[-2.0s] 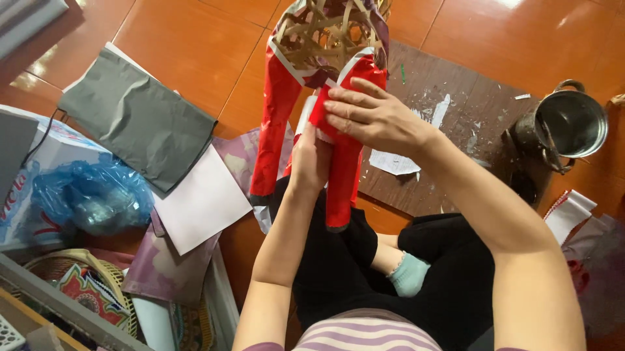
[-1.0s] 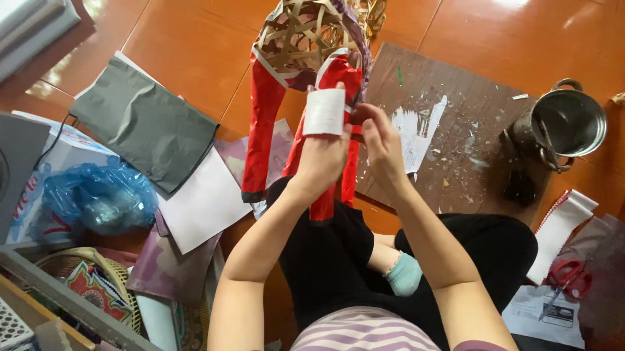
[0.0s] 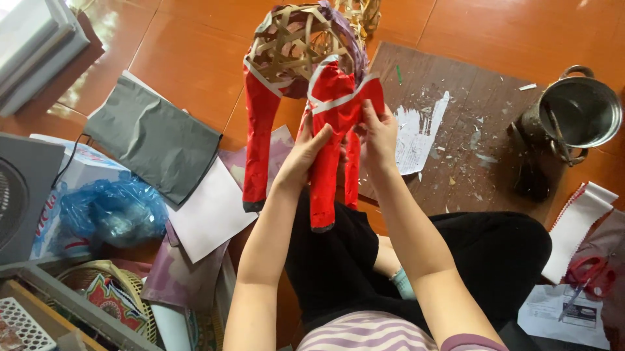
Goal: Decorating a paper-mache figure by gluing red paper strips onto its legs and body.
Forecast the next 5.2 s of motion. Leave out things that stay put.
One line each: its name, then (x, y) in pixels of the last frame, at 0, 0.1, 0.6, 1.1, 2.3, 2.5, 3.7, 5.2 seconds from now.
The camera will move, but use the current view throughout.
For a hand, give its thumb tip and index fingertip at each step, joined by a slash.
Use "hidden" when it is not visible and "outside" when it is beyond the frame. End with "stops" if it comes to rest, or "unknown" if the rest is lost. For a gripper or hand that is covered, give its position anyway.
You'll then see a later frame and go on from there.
woven bamboo horse figure with red legs: (303, 90) (301, 90) (300, 91) (300, 94) (301, 93) (300, 94) (297, 93) (269, 90)
red paper piece with white edge: (347, 109) (349, 111) (329, 118) (330, 119) (328, 112) (327, 113) (330, 113) (303, 93)
left hand: (335, 120)/(311, 103) (328, 120)/(310, 99) (334, 130)/(313, 109) (333, 125)/(311, 108) (346, 149)/(329, 120) (346, 166)/(308, 125) (275, 209)/(265, 169) outside
right hand: (363, 100)/(363, 103) (370, 103)/(369, 106) (334, 102)/(333, 101) (340, 96)/(340, 95) (307, 94)/(349, 33) (305, 94)/(348, 35) (326, 185)/(337, 135) (537, 276)/(522, 260)

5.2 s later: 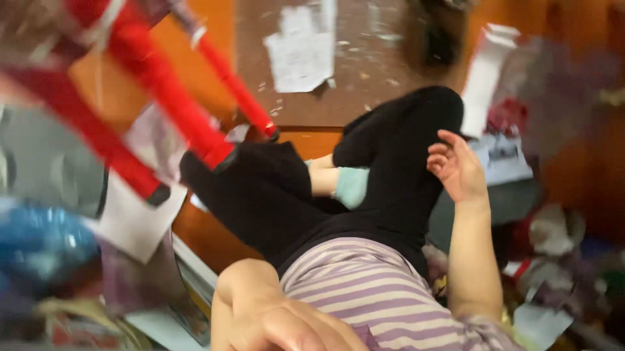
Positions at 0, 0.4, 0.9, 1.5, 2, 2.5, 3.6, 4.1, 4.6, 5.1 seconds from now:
stack of white-backed red paper strips: (485, 78) (485, 78) (486, 84) (514, 73) (365, 130) (343, 126) (294, 172) (300, 199) (310, 164) (285, 183)
red-handled scissors: (510, 105) (510, 105) (510, 105) (510, 105) (510, 105) (529, 91) (368, 227) (371, 203) (351, 203) (356, 215)
left hand: outside/(315, 348) (347, 219)/(461, 201) (357, 128)/(429, 125) (367, 141)/(373, 136) (353, 125)/(346, 98) (330, 130)/(322, 103) (289, 179)/(278, 133) (296, 197)/(297, 160) (293, 178)/(310, 173) (289, 151)/(292, 142)
right hand: (458, 142)/(443, 133) (463, 144)/(470, 136) (448, 143)/(458, 123) (451, 121)/(442, 124) (457, 116)/(454, 117) (526, 105)/(545, 88) (379, 251)/(356, 231) (367, 217)/(353, 204) (329, 197)/(339, 192) (354, 233)/(340, 219)

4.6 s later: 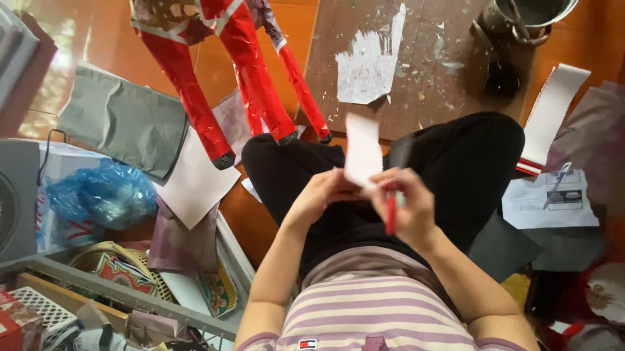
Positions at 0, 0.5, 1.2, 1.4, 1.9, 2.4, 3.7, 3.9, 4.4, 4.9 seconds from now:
stack of white-backed red paper strips: (362, 151) (335, 169) (330, 169) (350, 163) (328, 154) (356, 108) (359, 50) (355, 46) (358, 54) (357, 57)
red-handled scissors: (393, 195) (395, 211) (397, 210) (400, 200) (422, 88) (436, 91) stops
metal glue pot: (522, 12) (522, 12) (522, 12) (522, 12) (522, 12) (522, 12) (423, 8) (437, 34) (442, 30) (442, 30)
thin glue brush: hidden hidden hidden hidden hidden (512, 17) (424, 27) (446, 55) (449, 21) (428, 29)
thin dark-tipped brush: hidden hidden hidden hidden hidden (517, 13) (428, 19) (446, 46) (439, 23) (439, 23)
left hand: (341, 171)/(356, 173) (341, 149)/(345, 143) (336, 155)/(339, 156) (351, 168)/(351, 175) (346, 139)/(344, 136) (367, 117)/(366, 124) (350, 108)/(342, 104) (356, 109)/(345, 103) (355, 114)/(344, 108) (348, 113)/(344, 109)
right hand: (372, 189)/(383, 184) (390, 230)/(378, 214) (407, 226)/(377, 216) (427, 199)/(373, 205) (414, 101)/(421, 90) (363, 103)/(360, 100) (452, 35)/(451, 36) (472, 46)/(482, 52) (457, 55)/(454, 47) (458, 65)/(449, 61)

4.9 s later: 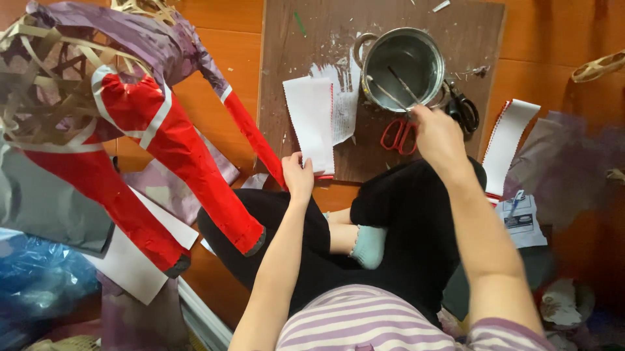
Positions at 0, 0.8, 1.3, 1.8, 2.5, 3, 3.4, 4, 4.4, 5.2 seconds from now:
red paper strip with white back: (307, 122) (311, 126) (310, 123) (313, 126) (313, 127) (313, 130) (314, 130) (315, 125) (314, 127) (312, 237)
thin glue brush: (393, 98) (308, 116) hidden hidden (321, 117) (310, 111) (319, 107) (332, 191) (395, 121) hidden
left hand: (308, 159)/(303, 155) (316, 156)/(312, 153) (313, 152)/(313, 152) (312, 154)/(307, 155) (312, 156)/(312, 157) (312, 159)/(311, 160) (312, 159)/(311, 160) (314, 152)/(314, 151) (315, 154)/(319, 151) (314, 237)/(305, 220)
right hand: (422, 124)/(413, 117) (339, 144)/(326, 127) (363, 211)/(355, 199) (415, 123)/(408, 111) (342, 141)/(335, 128) (333, 140)/(323, 124) (339, 138)/(332, 122) (357, 213)/(350, 207) (418, 162)/(412, 149) (335, 266)/(318, 282)

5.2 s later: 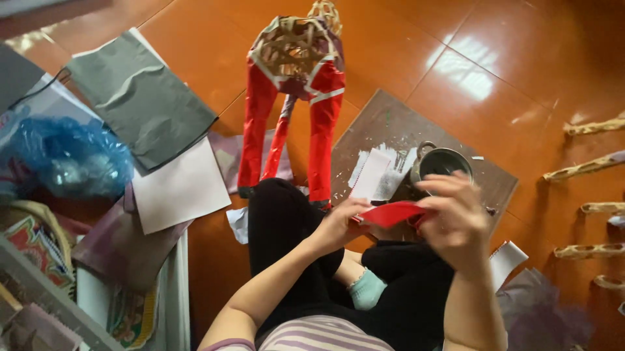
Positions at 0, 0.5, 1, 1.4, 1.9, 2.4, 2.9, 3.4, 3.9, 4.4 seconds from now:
red paper strip with white back: (391, 213) (303, 119) (293, 93) (301, 95) (299, 100) (304, 100) (305, 97) (302, 98) (291, 94) (291, 94)
left hand: (371, 230)/(373, 213) (241, 122)/(248, 127) (237, 80)/(245, 90) (250, 74)/(254, 77) (254, 69)/(257, 72) (264, 53)/(280, 80) (253, 61)/(278, 83) (242, 71)/(277, 91) (371, 235)/(375, 234) (350, 221)/(354, 209)
right hand: (426, 213)/(420, 210) (371, 107)/(368, 115) (351, 93)/(347, 100) (350, 96)/(347, 102) (348, 97)/(332, 99) (352, 96)/(343, 98) (365, 74)/(362, 62) (365, 86)/(346, 78) (371, 203)/(365, 190) (388, 185)/(386, 175)

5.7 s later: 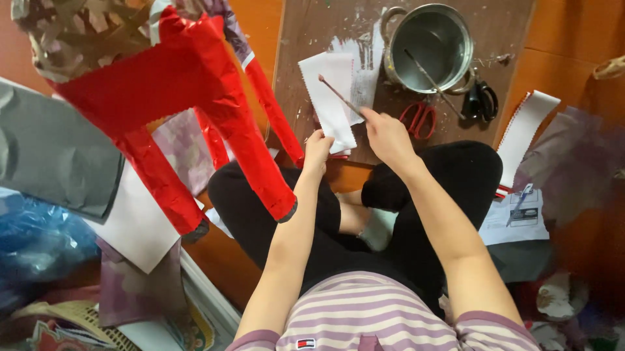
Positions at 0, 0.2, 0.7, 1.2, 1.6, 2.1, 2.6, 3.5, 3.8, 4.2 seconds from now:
red paper strip with white back: (328, 102) (328, 104) (337, 100) (336, 102) (338, 105) (339, 107) (337, 111) (354, 163) (346, 186) (198, 208)
thin glue brush: (342, 98) (324, 87) (354, 163) (372, 150) (340, 86) (348, 81) (359, 91) (428, 98) (428, 98) hidden
left hand: (338, 143)/(338, 133) (333, 132)/(331, 131) (329, 128)/(330, 129) (330, 128)/(330, 131) (331, 135)/(327, 138) (333, 136)/(328, 139) (332, 139)/(327, 141) (324, 164)/(318, 155) (333, 194)/(332, 194) (123, 213)/(107, 214)
right hand: (369, 122)/(361, 110) (355, 113)/(339, 102) (381, 194)/(373, 178) (392, 184)/(386, 170) (357, 121)/(351, 104) (363, 118)/(358, 101) (371, 127)/(368, 111) (359, 172)/(363, 168) (350, 192)/(351, 148) (314, 126)/(314, 123)

